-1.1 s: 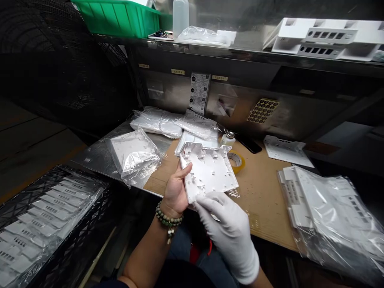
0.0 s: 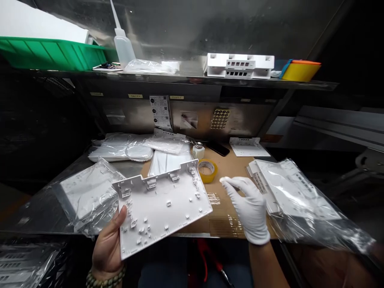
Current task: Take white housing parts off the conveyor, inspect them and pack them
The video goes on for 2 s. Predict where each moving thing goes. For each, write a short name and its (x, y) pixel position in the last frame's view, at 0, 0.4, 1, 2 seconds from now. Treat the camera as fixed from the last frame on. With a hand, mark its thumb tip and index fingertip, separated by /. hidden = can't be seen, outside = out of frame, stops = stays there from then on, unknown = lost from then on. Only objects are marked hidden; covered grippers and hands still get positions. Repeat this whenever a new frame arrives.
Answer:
white plastic housing panel: (162, 208) (174, 221) (187, 217) (180, 204)
left hand: (127, 206)/(140, 184) (138, 216)/(140, 196) (186, 204)/(174, 181) (131, 205)/(148, 189)
right hand: (224, 183)/(223, 180) (216, 171)/(215, 168) (190, 188)/(184, 180) (209, 168)/(207, 169)

